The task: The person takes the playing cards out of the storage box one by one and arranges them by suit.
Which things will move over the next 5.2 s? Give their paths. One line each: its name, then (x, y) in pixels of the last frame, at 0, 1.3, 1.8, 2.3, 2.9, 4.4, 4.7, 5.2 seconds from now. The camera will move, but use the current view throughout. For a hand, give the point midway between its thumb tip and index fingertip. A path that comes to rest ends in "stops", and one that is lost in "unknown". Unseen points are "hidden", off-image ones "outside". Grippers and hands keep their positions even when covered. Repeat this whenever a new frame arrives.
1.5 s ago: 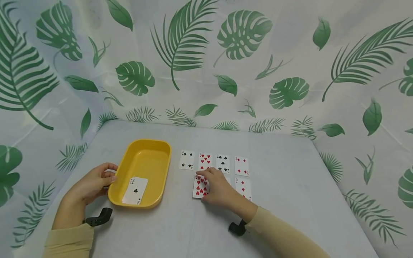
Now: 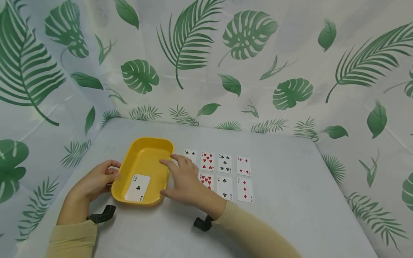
ace of clubs card: (137, 188) (133, 190) (131, 183) (137, 175) (164, 174) (224, 214) (224, 216) (224, 220)
right hand: (167, 176) (139, 189) (133, 185) (143, 178) (170, 176) (229, 212) (228, 210) (210, 189)

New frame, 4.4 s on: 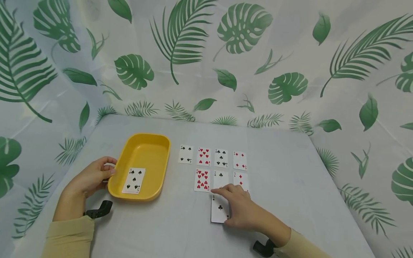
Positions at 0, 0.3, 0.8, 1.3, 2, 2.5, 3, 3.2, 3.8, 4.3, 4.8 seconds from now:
five of spades card: (134, 181) (134, 181) (134, 181) (134, 181) (134, 181) (130, 182) (129, 178) (131, 176) (141, 173) (167, 168) (185, 172)
right hand: (225, 206) (225, 204) (206, 184) (177, 167) (138, 173) (137, 180) (137, 177) (136, 176) (149, 173) (174, 168) (192, 172)

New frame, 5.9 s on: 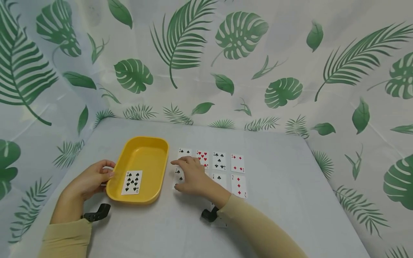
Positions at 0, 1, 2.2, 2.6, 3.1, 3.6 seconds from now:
ten of spades card: (132, 182) (132, 182) (130, 182) (140, 177) (164, 179) (176, 195)
right hand: (180, 174) (133, 183) (136, 182) (147, 176) (172, 178) (183, 195)

